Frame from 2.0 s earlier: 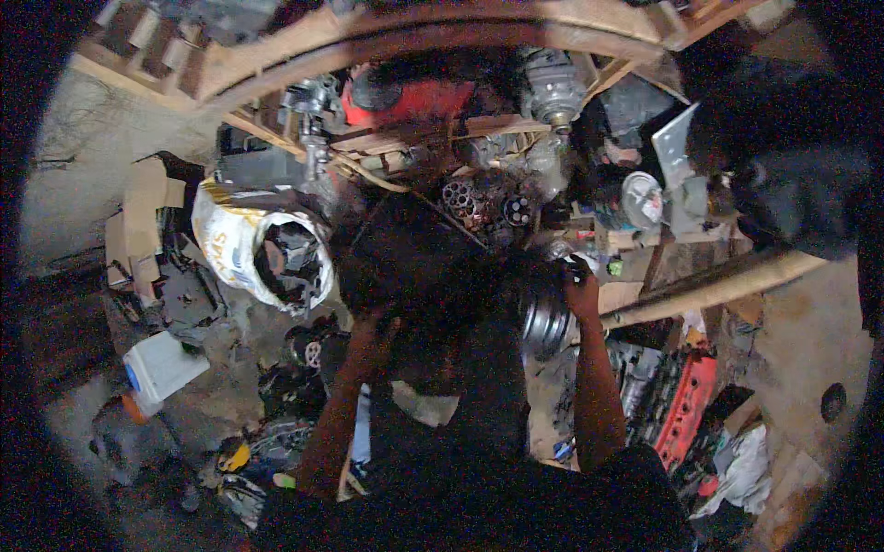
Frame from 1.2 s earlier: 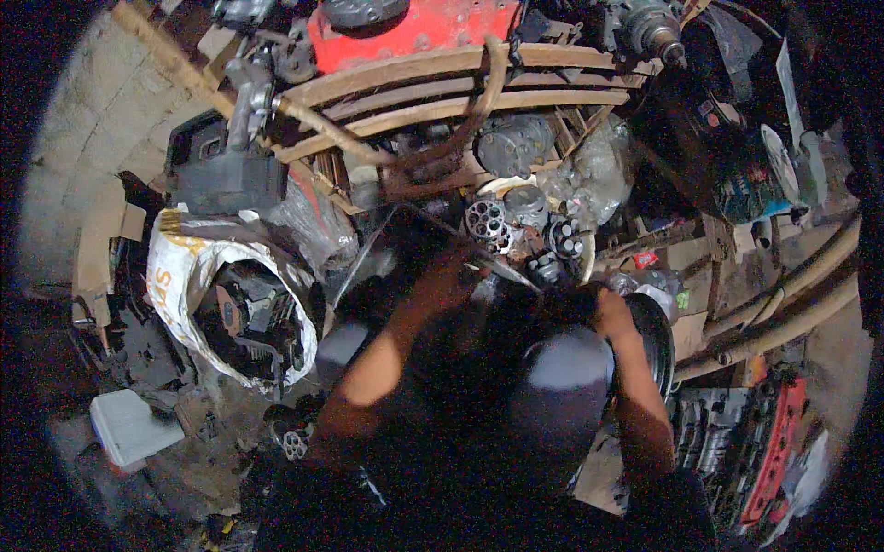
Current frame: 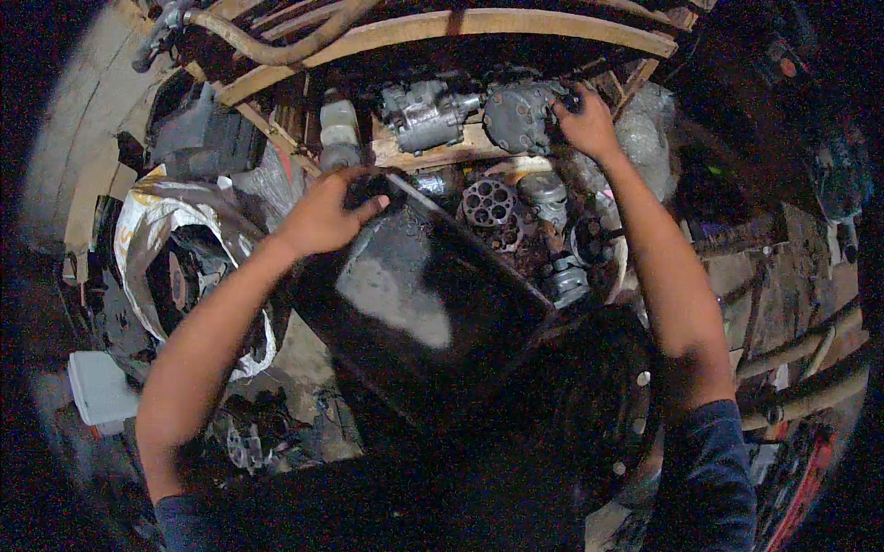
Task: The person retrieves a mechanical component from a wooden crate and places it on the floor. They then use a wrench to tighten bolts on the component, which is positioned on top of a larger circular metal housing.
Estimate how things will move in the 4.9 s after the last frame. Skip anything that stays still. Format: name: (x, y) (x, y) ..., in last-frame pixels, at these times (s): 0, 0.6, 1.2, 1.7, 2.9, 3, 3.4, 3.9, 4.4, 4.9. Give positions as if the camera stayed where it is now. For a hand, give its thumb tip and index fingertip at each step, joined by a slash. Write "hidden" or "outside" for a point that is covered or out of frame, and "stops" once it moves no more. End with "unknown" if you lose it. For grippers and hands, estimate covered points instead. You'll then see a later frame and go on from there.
brake master cylinder with plastic reservoir: (338, 131) (338, 131) (338, 131) (338, 131) (338, 131) (355, 122) (351, 138) (324, 212) (310, 221) (316, 224)
left hand: (385, 200)/(370, 172) (445, 156)/(431, 105) (464, 150)/(451, 105) (379, 170)/(361, 131) (384, 148)/(366, 108) (383, 137)/(362, 102) (350, 138)/(334, 114) (273, 208)/(270, 203) (242, 225)/(238, 217) (242, 219)/(247, 205)
right hand: (555, 103)/(575, 83) (532, 80)/(554, 66) (479, 82)/(488, 87) (465, 95)/(485, 87) (471, 143)/(490, 111) (468, 142)/(490, 113) (466, 147)/(481, 124) (453, 129)/(463, 124) (389, 152)/(374, 158) (394, 176)/(376, 163)

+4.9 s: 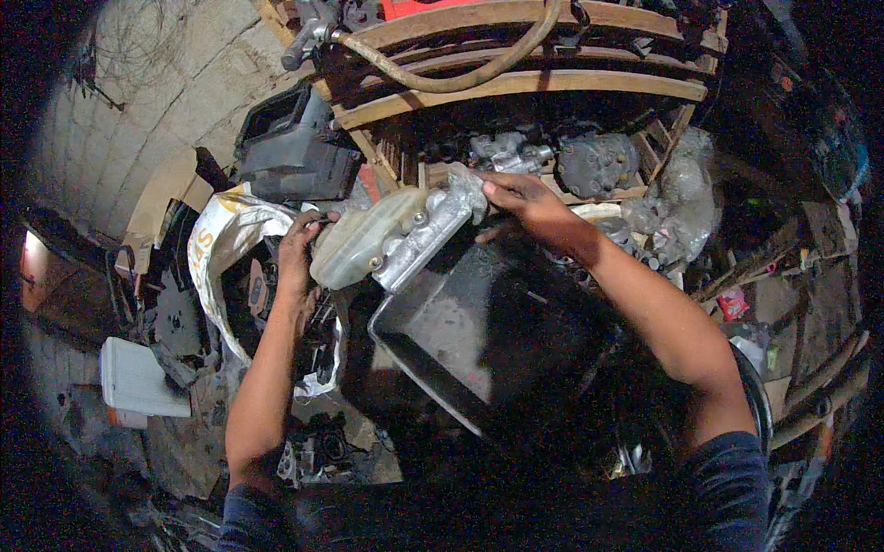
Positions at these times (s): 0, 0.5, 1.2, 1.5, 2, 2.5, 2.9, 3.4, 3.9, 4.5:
brake master cylinder with plastic reservoir: (395, 235) (416, 236) (469, 331) (470, 346) stops
left hand: (315, 223)/(320, 213) (342, 217)/(364, 223) (439, 278)/(438, 287) (453, 309)/(444, 308) (436, 260)/(425, 247) (448, 251)/(426, 224) (442, 245)/(425, 219) (431, 238)/(428, 217) (430, 242)/(427, 222) (442, 227)/(439, 211)
right hand: (485, 184)/(462, 177) (492, 208)/(499, 198) (516, 345)/(518, 337) (520, 351)/(522, 346) (484, 288)/(484, 282) (464, 180)/(470, 177) (453, 186)/(467, 186) (467, 168)/(463, 174) (477, 168)/(466, 168) (456, 184)/(458, 185)

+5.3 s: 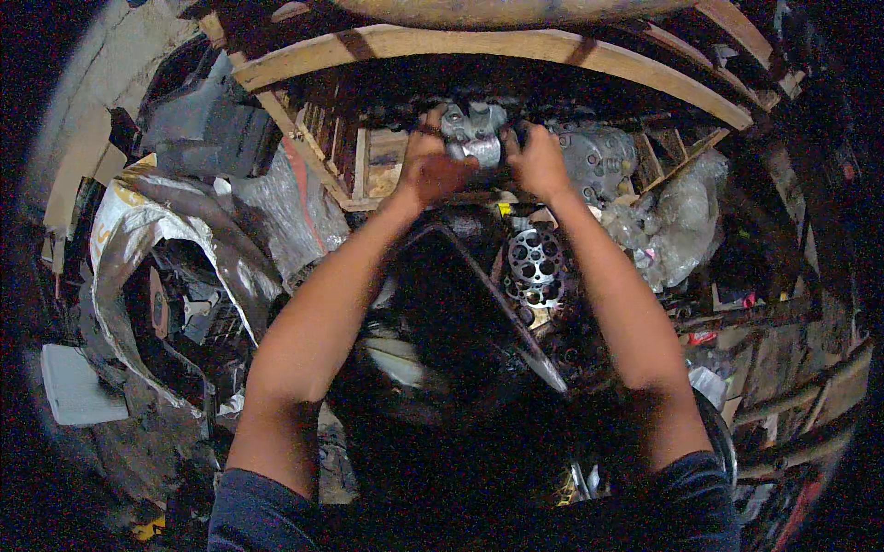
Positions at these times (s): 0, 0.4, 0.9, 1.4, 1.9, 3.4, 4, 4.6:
silver ribbed compressor: (472, 138) (499, 155) (494, 179) (501, 199) (502, 205) (547, 269) (572, 306) (550, 325)
left hand: (478, 161)/(457, 113) (496, 183)/(470, 122) (487, 263)/(505, 229) (476, 301)/(491, 265) (471, 232)/(440, 183) (506, 243)/(504, 236) (537, 292)/(536, 277) (524, 313)/(524, 290)
right hand: (504, 143)/(517, 135) (544, 107)/(552, 99) (549, 213)/(544, 193) (553, 270)/(538, 246) (563, 198)/(568, 199) (589, 238)/(593, 235) (600, 301)/(614, 290) (553, 357)/(567, 317)

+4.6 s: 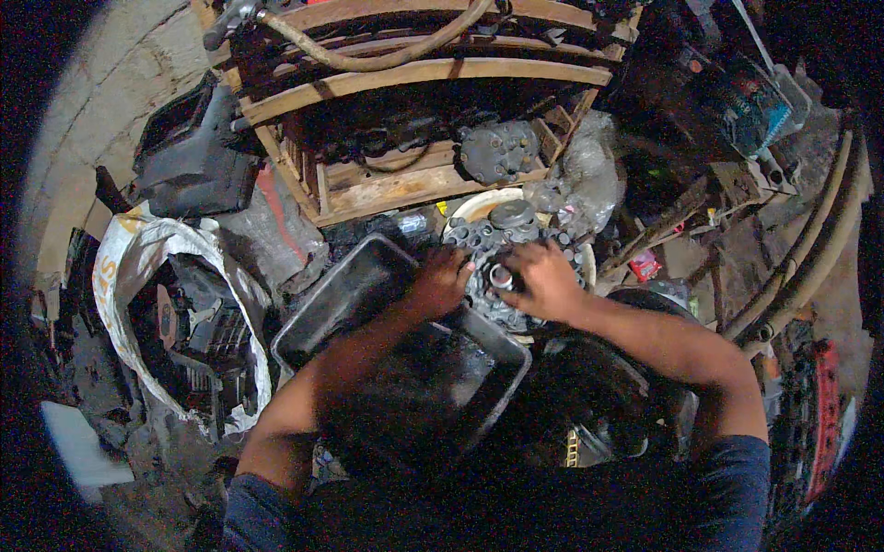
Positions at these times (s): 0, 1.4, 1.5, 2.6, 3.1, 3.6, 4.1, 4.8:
gray compressor with dark bolted end cap: (499, 150) (490, 155) (490, 155) (509, 155) (514, 165) (513, 192) (508, 190) (529, 202)
left hand: (473, 274)/(468, 257) (463, 211)/(451, 188) (462, 211)/(451, 189) (491, 162)/(473, 142) (503, 194)/(483, 168) (495, 219)/(481, 181) (496, 215)/(487, 181) (518, 218)/(510, 190)
right hand: (504, 297)/(506, 263) (478, 156)/(501, 123) (479, 156)/(502, 123) (510, 196)/(521, 165) (546, 162)/(554, 155) (539, 160)/(541, 160) (514, 184)/(524, 169) (537, 218)/(550, 195)

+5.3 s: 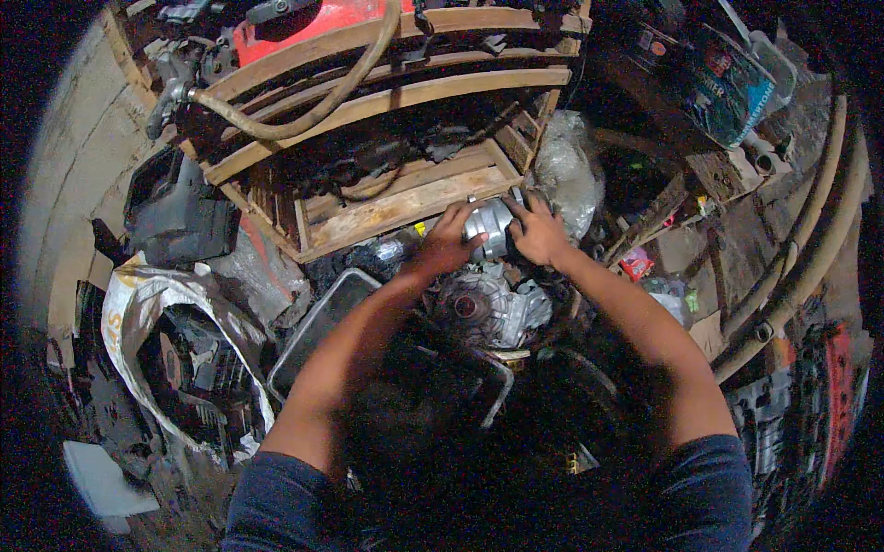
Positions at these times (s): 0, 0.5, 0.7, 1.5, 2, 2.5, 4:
gray compressor with dark bolted end cap: (492, 228) (490, 234) (484, 234) (473, 230) stops
left hand: (485, 239)/(481, 204) (463, 255)/(471, 220) (410, 248)/(408, 217) (433, 177)/(413, 151) (444, 186)/(423, 160) (447, 182)/(421, 157) (439, 182)/(417, 157)
right hand: (514, 228)/(507, 195) (520, 239)/(509, 203) (520, 237)/(513, 200) (454, 124)/(459, 125) (453, 127)/(460, 126) (450, 134)/(458, 136) (453, 118)/(459, 121)

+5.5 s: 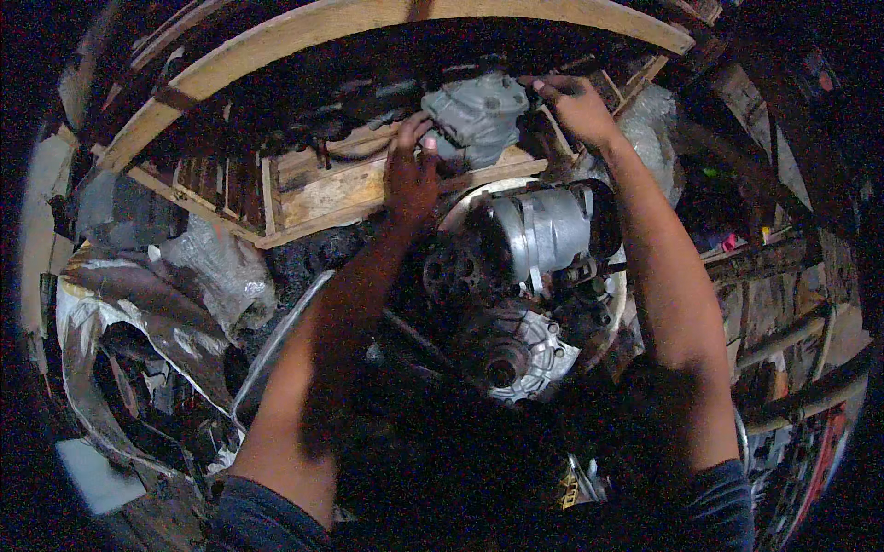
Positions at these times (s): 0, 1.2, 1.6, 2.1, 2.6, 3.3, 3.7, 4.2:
gray compressor with round bolted flange: (477, 117) (483, 120) (482, 123) (455, 129) (473, 142) (465, 139) (418, 124) (380, 271)
left hand: (438, 143)/(428, 117) (421, 127)/(420, 118) (450, 142)/(420, 116) (401, 124)/(417, 125) (416, 121)/(424, 123) (421, 113)/(436, 121) (367, 98)/(387, 121) (262, 266)/(301, 288)
right hand: (534, 84)/(537, 83) (534, 83)/(545, 84) (538, 90)/(547, 91) (507, 108)/(517, 102) (529, 128)/(535, 127) (513, 128)/(526, 135) (479, 100)/(505, 127) (452, 189)/(470, 181)

